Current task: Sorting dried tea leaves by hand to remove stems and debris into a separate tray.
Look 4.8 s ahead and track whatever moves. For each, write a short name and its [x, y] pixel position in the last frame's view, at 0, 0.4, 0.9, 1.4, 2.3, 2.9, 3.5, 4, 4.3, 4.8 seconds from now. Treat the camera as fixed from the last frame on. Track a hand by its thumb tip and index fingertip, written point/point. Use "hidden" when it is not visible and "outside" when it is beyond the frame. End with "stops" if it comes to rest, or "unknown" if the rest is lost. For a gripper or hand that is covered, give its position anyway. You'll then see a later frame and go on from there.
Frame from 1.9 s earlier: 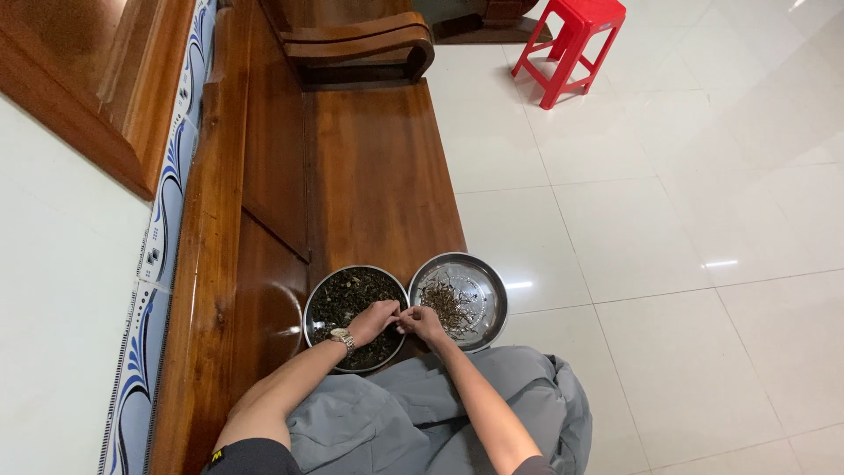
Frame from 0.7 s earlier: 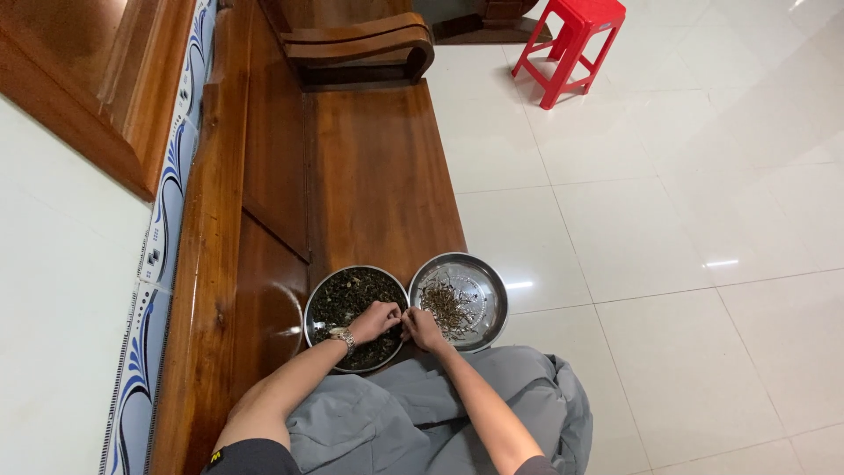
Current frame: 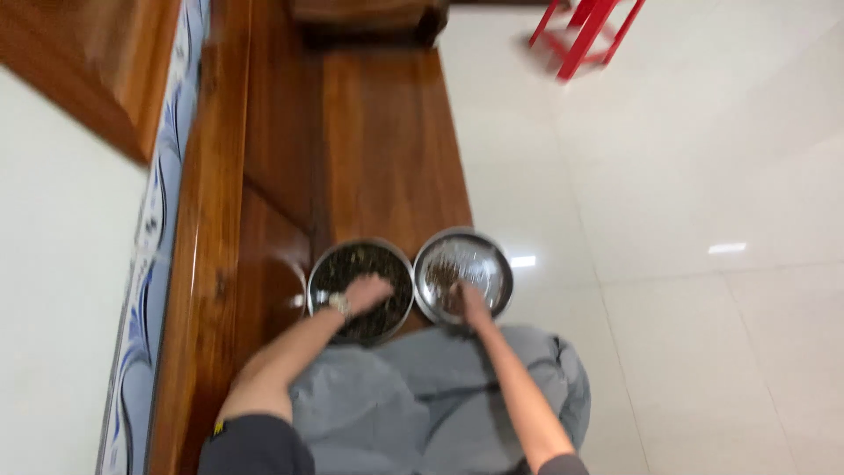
small dried tea stem: hidden hidden hidden hidden hidden [361, 261] [366, 260] [443, 300] hidden hidden
left hand: [386, 295]/[384, 299] [349, 269]/[351, 263] [351, 278]/[350, 269] [357, 275]/[361, 266] [363, 271]/[365, 265] [367, 280]/[361, 282] [371, 280]/[369, 279] [439, 313]/[438, 305] [423, 302]/[423, 301] [362, 278]/[370, 265]
right hand: [458, 282]/[455, 288] [473, 310]/[476, 294] [464, 294]/[469, 293] [457, 297]/[462, 297] [456, 299]/[457, 299] [456, 300]/[456, 301] [450, 301]/[452, 302] [440, 306]/[441, 306] [448, 300]/[449, 303] [451, 300]/[452, 301]

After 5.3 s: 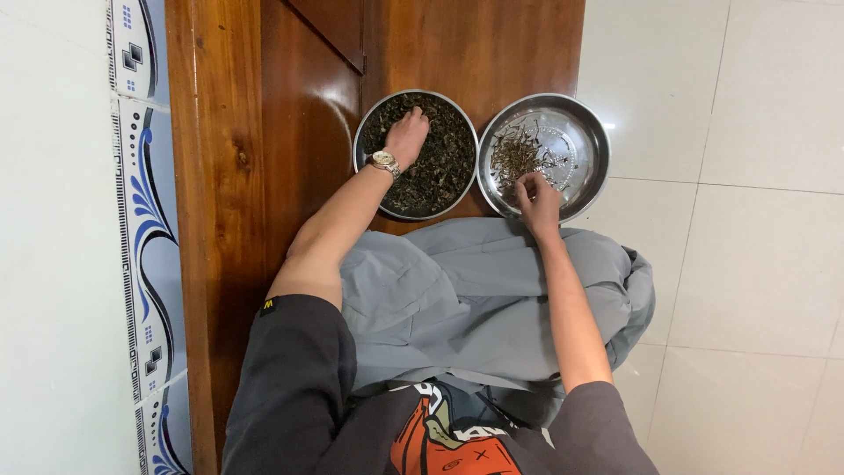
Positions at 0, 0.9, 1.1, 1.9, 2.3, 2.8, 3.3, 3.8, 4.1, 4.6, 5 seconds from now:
left hand: [415, 133]/[419, 127] [430, 146]/[433, 137] [476, 175]/[484, 164] [494, 173]/[494, 171] [423, 167]/[400, 108] [406, 157]/[415, 125] [428, 140]/[423, 136] [418, 138]/[416, 142] [398, 136]/[395, 146] [416, 162]/[412, 144] [407, 149]/[404, 146]
right hand: [519, 182]/[520, 181] [510, 183]/[512, 181] [500, 184]/[502, 183] [505, 182]/[508, 190] [508, 183]/[512, 184] [508, 188]/[512, 187] [518, 187]/[519, 192] [521, 191]/[525, 191] [521, 194]/[524, 195] stops

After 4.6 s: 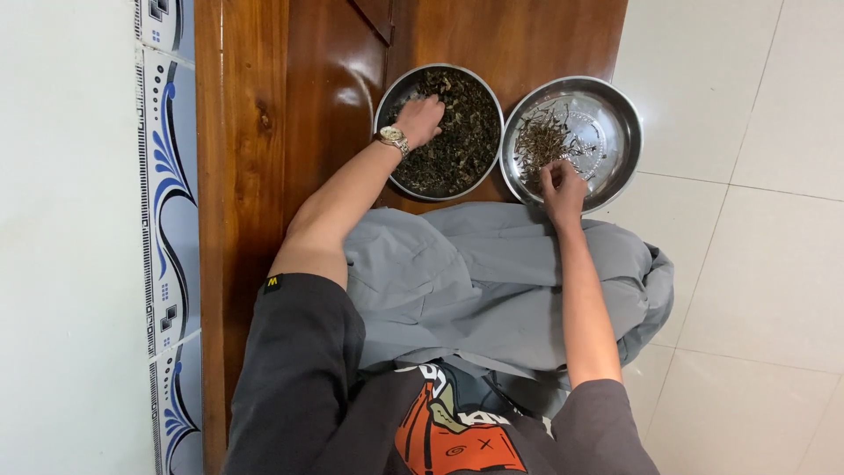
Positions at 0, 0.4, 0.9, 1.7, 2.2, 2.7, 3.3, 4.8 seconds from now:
left hand: [440, 129]/[437, 109] [432, 114]/[428, 110] [439, 129]/[430, 124] [433, 128]/[428, 127] [428, 116]/[426, 124] [433, 113]/[433, 119] [435, 111]/[439, 103] [428, 119]/[425, 129]
right hand: [544, 167]/[546, 168] [543, 167]/[545, 168] [541, 167]/[543, 168] [537, 166]/[539, 167] outside outside [554, 445]/[420, 376] [529, 179]/[529, 178]

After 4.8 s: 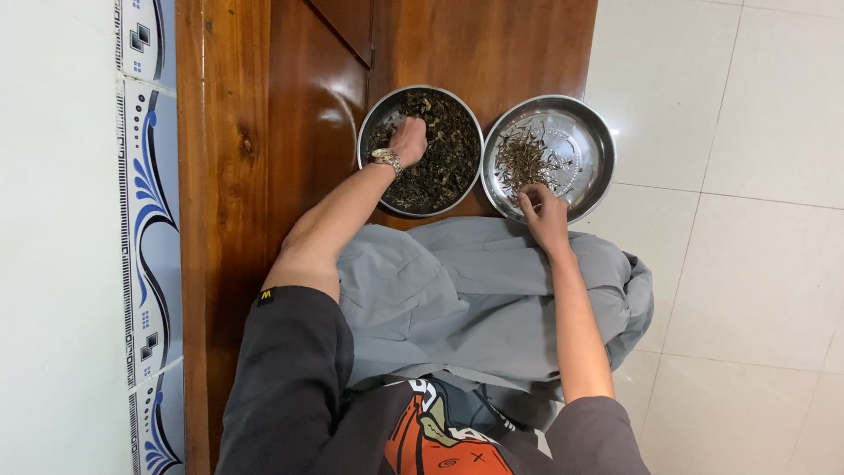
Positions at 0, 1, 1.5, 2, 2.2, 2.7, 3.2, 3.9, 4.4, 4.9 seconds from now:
small dried tea stem: hidden hidden hidden hidden hidden hidden [436, 118] [480, 157] [472, 155] [468, 163]
left hand: [419, 137]/[417, 146] [514, 172]/[507, 179] [469, 154]/[457, 153] [431, 142]/[420, 140] [428, 138]/[422, 137] [424, 140]/[425, 124] [433, 118]/[432, 131] [468, 164]/[479, 158] [466, 167]/[469, 153] [460, 170]/[461, 165]
right hand: [520, 192]/[520, 191] [535, 175]/[513, 181] [545, 173]/[529, 172] [535, 175]/[524, 171] [533, 173]/[521, 171] [524, 177]/[517, 176] [517, 181]/[513, 178] [476, 163]/[475, 165] [468, 157]/[468, 162] [464, 164]/[463, 169]

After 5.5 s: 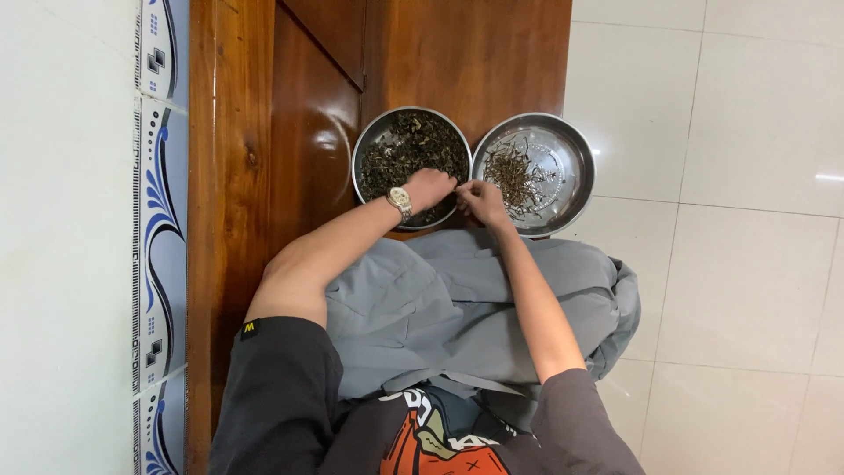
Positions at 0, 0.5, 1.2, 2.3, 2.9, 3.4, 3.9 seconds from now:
left hand: [440, 187]/[446, 182] [407, 163]/[408, 159] [410, 159]/[418, 146] [480, 195]/[483, 191] [489, 203]/[483, 197] [471, 177]/[454, 175] [425, 167]/[419, 147]
right hand: [459, 189]/[458, 193] [515, 193]/[518, 202] [500, 193]/[502, 197] [484, 193]/[483, 197] [484, 198]/[481, 203] [503, 183]/[502, 186] [511, 183]/[512, 184]

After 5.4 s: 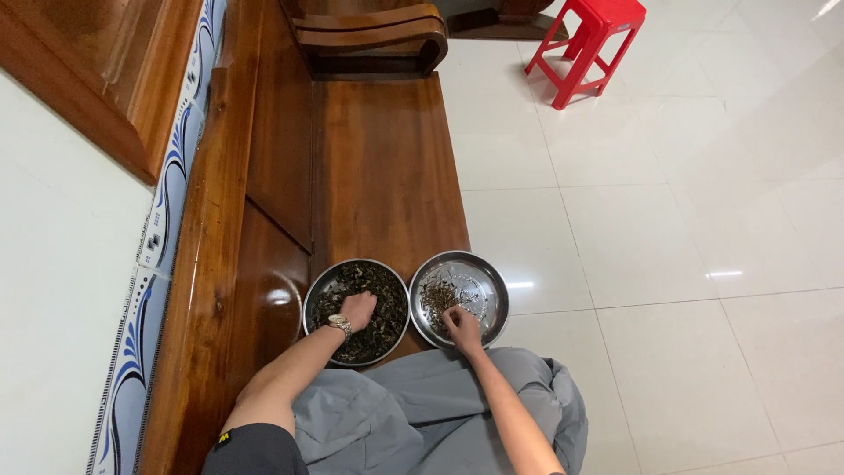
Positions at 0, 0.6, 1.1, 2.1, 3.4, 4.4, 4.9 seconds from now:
left hand: [369, 311]/[370, 304] [369, 295]/[362, 295] [367, 318]/[361, 310] [355, 318]/[351, 312] [357, 313]/[359, 308] [376, 302]/[372, 302] [368, 301]/[373, 295]
right hand: [445, 311]/[444, 314] [446, 319]/[448, 319] [447, 321]/[447, 322] [447, 324]/[447, 325] stops

